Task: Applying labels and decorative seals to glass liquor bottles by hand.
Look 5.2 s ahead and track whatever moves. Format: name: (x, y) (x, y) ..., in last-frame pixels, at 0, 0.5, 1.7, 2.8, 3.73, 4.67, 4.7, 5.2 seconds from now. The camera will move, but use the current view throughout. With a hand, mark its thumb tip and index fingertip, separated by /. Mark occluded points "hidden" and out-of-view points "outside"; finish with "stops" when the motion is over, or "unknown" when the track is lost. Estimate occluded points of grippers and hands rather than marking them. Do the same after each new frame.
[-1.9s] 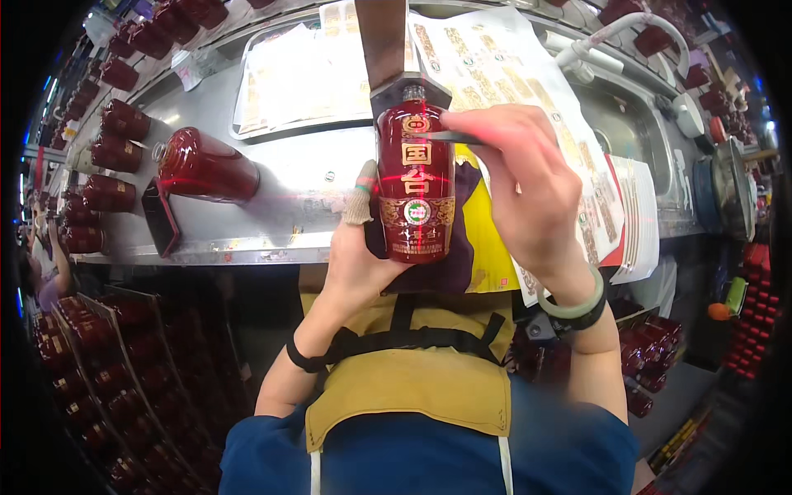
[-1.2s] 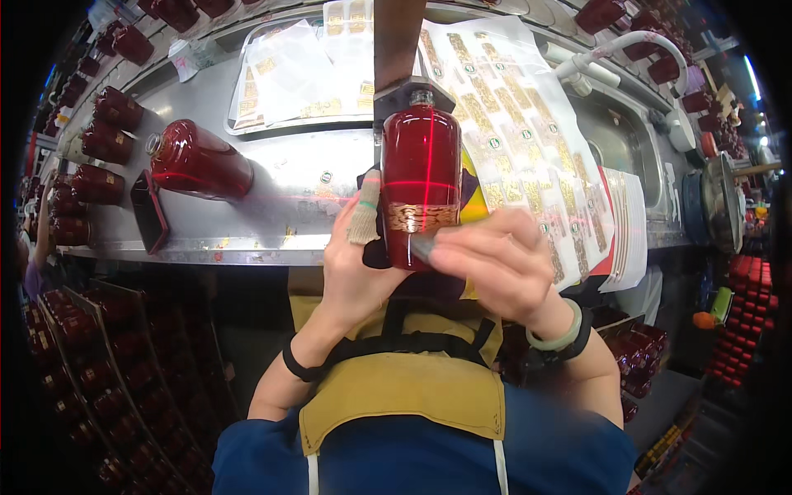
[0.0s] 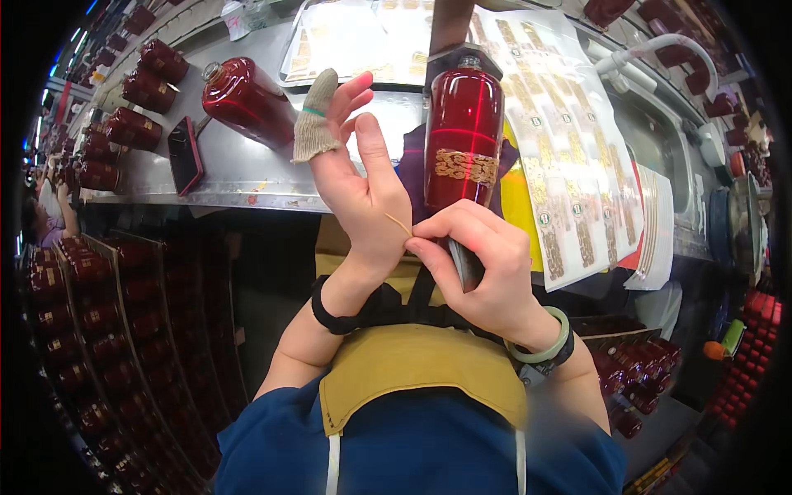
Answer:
dark green scraper: (464, 262) (612, 301) (551, 200) (514, 189) (546, 157) (436, 204) (439, 197) (478, 97)
left hand: (367, 115)/(344, 79) (342, 126)/(309, 89) (473, 176)/(433, 123) (461, 161)/(422, 119) (464, 200)/(456, 138) (465, 218)/(420, 137) (467, 219)/(416, 135) (459, 213)/(420, 128)
right hand: (413, 248)/(426, 236) (601, 297)/(608, 299) (509, 193)/(532, 171) (474, 176)/(489, 187) (554, 166)/(563, 148) (470, 230)/(450, 201) (462, 236)/(439, 207) (515, 129)/(509, 111)

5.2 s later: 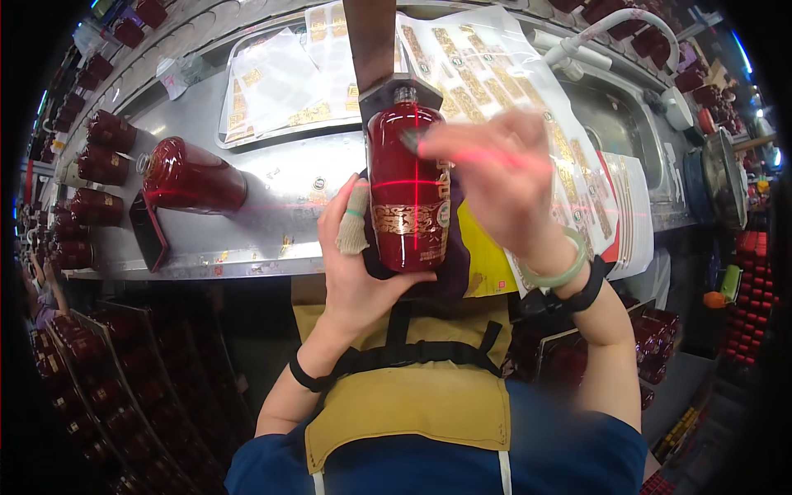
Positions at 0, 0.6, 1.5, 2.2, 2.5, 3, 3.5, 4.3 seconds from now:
dark green scraper: (415, 140) (391, 153) hidden (398, 277) (411, 228) (403, 258) (469, 191) (435, 215)
left hand: (420, 255)/(361, 181) (421, 259)/(360, 181) (425, 257)/(362, 176) (404, 256)/(359, 183) (418, 259)/(359, 181) (396, 258)/(359, 186) (407, 256)/(359, 180) unknown
right hand: (461, 168)/(450, 151) (418, 149)/(403, 136) (435, 307)/(414, 306) (439, 286)/(423, 275) (448, 249)/(432, 237) (439, 277)/(426, 271) (471, 185)/(482, 164) (474, 216)/(460, 208)

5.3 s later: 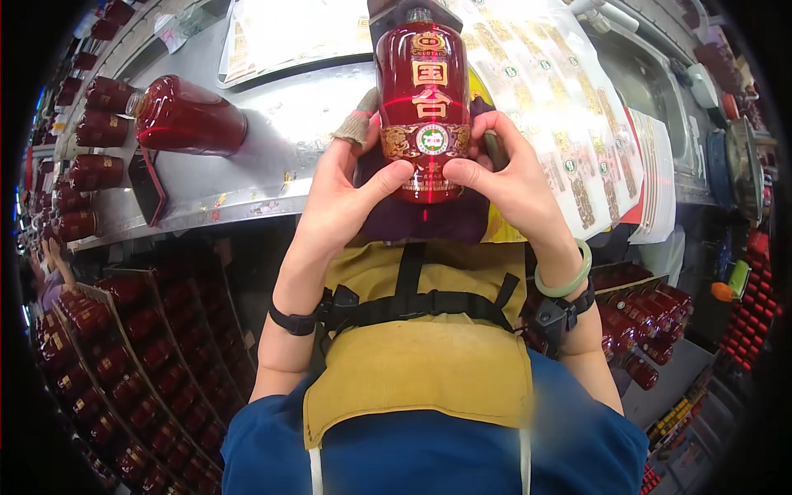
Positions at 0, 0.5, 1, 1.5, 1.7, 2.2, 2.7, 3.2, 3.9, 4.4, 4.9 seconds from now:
dark green scraper: (494, 148) (494, 150) (494, 151) (496, 150) (495, 150) (495, 151) (503, 121) (412, 196) (559, 110) (403, 173) (406, 158)
left hand: (411, 166)/(377, 106) (405, 156)/(377, 105) (419, 176)/(384, 107) (426, 172)/(391, 102) (423, 174)/(389, 104) (415, 161)/(389, 103) (433, 211)/(391, 114) (421, 197)/(378, 115) (418, 166)/(372, 97) (419, 198)/(379, 117) (419, 183)/(367, 108)
right hand: (441, 172)/(472, 144) (442, 169)/(470, 145) (439, 171)/(471, 145) (445, 164)/(470, 143) (445, 166)/(469, 145) (445, 165)/(470, 144) (516, 125)/(527, 87) (454, 240)/(430, 216) (564, 113)/(579, 92) (443, 189)/(431, 169) (444, 189)/(430, 179)

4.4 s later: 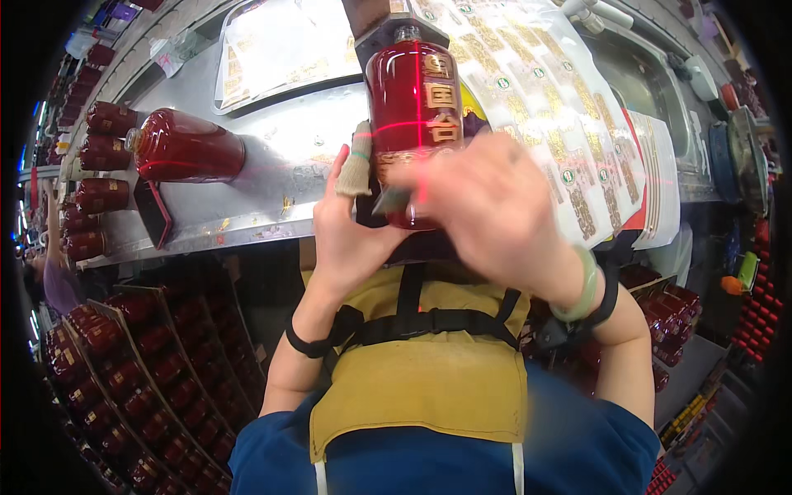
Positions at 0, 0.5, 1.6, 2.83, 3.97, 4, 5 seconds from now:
red glass liquor bottle with gold labels: (416, 130) (412, 124) (405, 111) stops
dark green scraper: (394, 199) (397, 184) (557, 160) (471, 132) (492, 159) (492, 160) (484, 174)
small clear label with gold characters: hidden hidden hidden (379, 135) (392, 137) (396, 139) (394, 199)
left hand: (416, 217)/(373, 139) (415, 203)/(360, 131) (319, 84)/(324, 53) (359, 122)/(328, 63) (366, 168)/(295, 82) (379, 180)/(312, 96) (375, 188)/(316, 92)
right hand: (435, 212)/(419, 195) (436, 211)/(421, 204) (562, 164)/(576, 146) (405, 128)/(413, 134) (420, 161)/(410, 160) (422, 162)/(411, 160) (421, 175)/(425, 175)

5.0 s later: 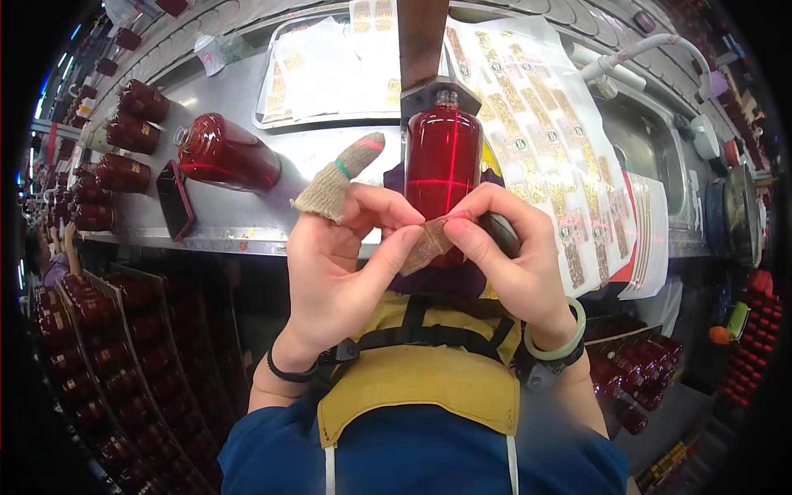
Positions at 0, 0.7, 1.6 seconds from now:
dark green scraper: (499, 233) (494, 243) (489, 252)
small clear label with gold characters: (427, 244) (419, 247) (433, 224)
left hand: (412, 233)/(376, 145) (394, 224)/(368, 163) (409, 258)/(386, 209)
right hand: (450, 228)/(451, 227) (444, 234)/(445, 235) (434, 249)/(436, 210)

